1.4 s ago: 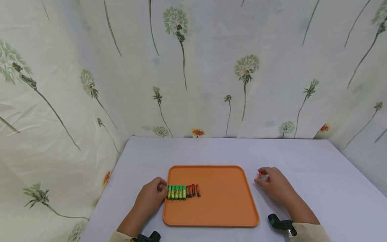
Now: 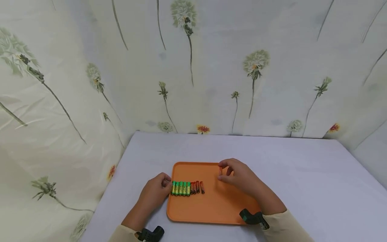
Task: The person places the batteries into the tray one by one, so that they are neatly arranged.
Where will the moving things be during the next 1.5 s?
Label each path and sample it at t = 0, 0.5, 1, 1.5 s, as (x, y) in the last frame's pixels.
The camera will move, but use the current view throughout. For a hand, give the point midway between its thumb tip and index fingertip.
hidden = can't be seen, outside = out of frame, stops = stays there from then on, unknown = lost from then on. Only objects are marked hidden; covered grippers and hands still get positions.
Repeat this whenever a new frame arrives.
small red battery: (221, 171) (206, 177) (205, 184) hidden
right hand: (224, 170) (211, 176) (209, 183) unknown

